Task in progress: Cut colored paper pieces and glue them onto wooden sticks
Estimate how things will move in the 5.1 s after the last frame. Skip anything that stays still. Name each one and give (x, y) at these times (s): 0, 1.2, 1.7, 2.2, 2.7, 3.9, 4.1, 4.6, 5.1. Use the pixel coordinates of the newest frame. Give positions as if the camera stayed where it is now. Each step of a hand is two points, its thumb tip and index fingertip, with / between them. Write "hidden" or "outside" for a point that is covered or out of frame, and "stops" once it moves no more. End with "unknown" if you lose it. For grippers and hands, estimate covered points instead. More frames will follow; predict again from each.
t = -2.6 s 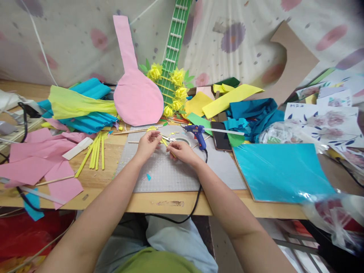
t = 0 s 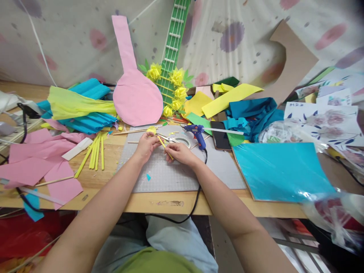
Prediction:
yellow paper-wrapped stick: (165, 147) (164, 145) (165, 144) (165, 145) (165, 143) (168, 138) (169, 138) (173, 130) (167, 138)
left hand: (160, 139)/(153, 134) (159, 135)/(149, 133) (156, 131)/(157, 132) (161, 136)/(156, 133) (162, 138)/(155, 129) (145, 130)/(144, 130) (144, 129)/(143, 131) (126, 124)/(126, 125) (139, 131)/(142, 127)
right hand: (164, 149)/(166, 155) (163, 149)/(166, 153) (166, 147)/(165, 154) (166, 147)/(165, 152) (165, 147)/(165, 153) (165, 147)/(167, 147) (165, 146)/(167, 147) (172, 137)/(170, 139) (167, 143)/(169, 139)

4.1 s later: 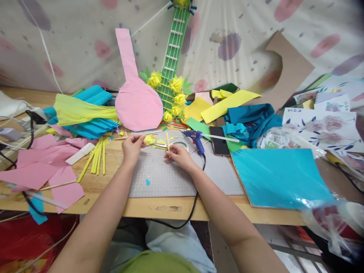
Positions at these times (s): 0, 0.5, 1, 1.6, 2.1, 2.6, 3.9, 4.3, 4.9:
yellow paper-wrapped stick: (168, 143) (172, 136) (166, 143) (170, 139) (170, 140) (158, 143) (168, 134) (171, 134) (156, 139)
crumpled yellow paper scrap: (150, 140) (150, 140) (150, 140) (163, 142) (139, 134) hidden hidden hidden (153, 147)
white-handled scissors: (175, 146) (175, 146) (175, 146) (179, 145) (181, 145) (185, 149) stops
left hand: (145, 135)/(143, 137) (127, 130)/(127, 131) (140, 137)/(143, 132) (163, 145)/(159, 129) (138, 132)/(140, 129) (138, 131)/(138, 139) (150, 136)/(152, 138) (150, 146)/(148, 145) (157, 141)/(158, 140)
right hand: (165, 152)/(167, 152) (171, 143)/(170, 145) (166, 148)/(168, 144) (172, 144)/(175, 141) (173, 144)/(176, 140) (161, 144)/(161, 144) (167, 136)/(163, 135) (178, 138)/(176, 135) (156, 144)/(157, 143)

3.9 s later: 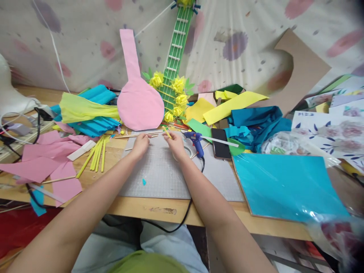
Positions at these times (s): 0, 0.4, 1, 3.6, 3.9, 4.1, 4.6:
yellow paper-wrapped stick: (168, 134) (171, 135) (155, 139) (166, 138) (165, 137) (162, 138) (155, 147)
crumpled yellow paper scrap: hidden hidden (151, 147) hidden hidden hidden (77, 151)
left hand: (149, 136)/(151, 137) (150, 146)/(147, 144) (156, 141)/(157, 140) unknown
right hand: (166, 137)/(163, 135) (177, 139)/(177, 136) (155, 144)/(156, 143) (162, 142)/(162, 144) (162, 139)/(162, 144) (163, 142)/(160, 145) (160, 148)/(159, 146)

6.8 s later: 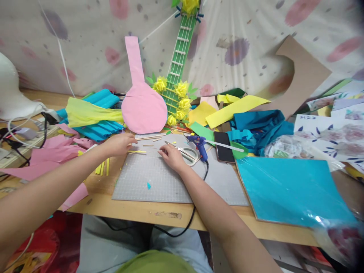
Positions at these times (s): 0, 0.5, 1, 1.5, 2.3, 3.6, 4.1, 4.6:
left hand: (134, 145)/(136, 145) (139, 139)/(134, 143) (143, 143)/(145, 145) (143, 142)/(143, 143) unknown
right hand: (159, 152)/(160, 151) (162, 149)/(160, 150) (164, 149)/(161, 150) (162, 149)/(161, 150) (172, 143)/(170, 146) (171, 144)/(170, 148) (169, 147)/(168, 149) (83, 197)/(79, 192)

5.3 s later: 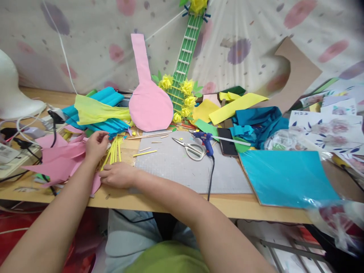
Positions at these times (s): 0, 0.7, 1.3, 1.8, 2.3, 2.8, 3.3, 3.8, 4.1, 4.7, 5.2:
long pink paper strip: (94, 182) (145, 162) (148, 162) (143, 163) (177, 162) (180, 192) (174, 194) (182, 195) (176, 196) stops
short thin wooden stick: hidden hidden (147, 139) (186, 142) (193, 135) (175, 145) (175, 144) (176, 145) (176, 145) stops
left hand: (109, 136)/(108, 134) (111, 135)/(112, 133) (147, 143)/(147, 143) (178, 162)/(178, 156) (175, 130)/(178, 132) (178, 147)/(177, 146) (176, 144)/(175, 144) (179, 144)/(177, 145) (178, 145)/(177, 146) (176, 150)/(175, 146) (177, 149)/(176, 147)
right hand: (104, 183)/(107, 183) (184, 153)/(177, 156) (151, 142)/(151, 143) (186, 141)/(186, 141) (193, 137)/(192, 139) (179, 146)/(179, 146) (180, 144)/(180, 145) (180, 145)/(179, 145) (179, 144)/(179, 146) (177, 148)/(178, 148) (177, 149)/(178, 149)

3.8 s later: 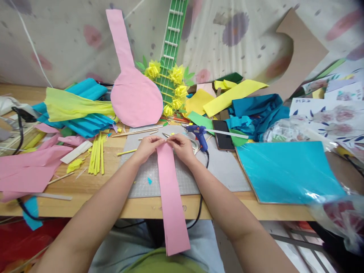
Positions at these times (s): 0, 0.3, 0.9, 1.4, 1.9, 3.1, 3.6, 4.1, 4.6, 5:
long pink paper strip: (171, 197) (165, 198) (165, 200) (163, 199) (165, 199) (180, 193) (174, 198) (188, 196) (189, 194) (193, 191)
left hand: (167, 140)/(166, 142) (166, 141)/(167, 142) (165, 147)/(164, 143) (165, 145)/(165, 144) (162, 147)/(163, 146) (163, 144)/(164, 144) (165, 145)/(165, 146) (164, 149)/(167, 148) (163, 152)/(166, 151) (163, 152)/(165, 149)
right hand: (169, 141)/(168, 141) (168, 140)/(168, 142) (166, 144)/(167, 144) (165, 145)/(167, 145) (166, 145)/(166, 146) (167, 142)/(166, 144) (166, 142)/(168, 145) (165, 146)/(167, 148) (166, 144)/(169, 149) (166, 149)/(169, 152)

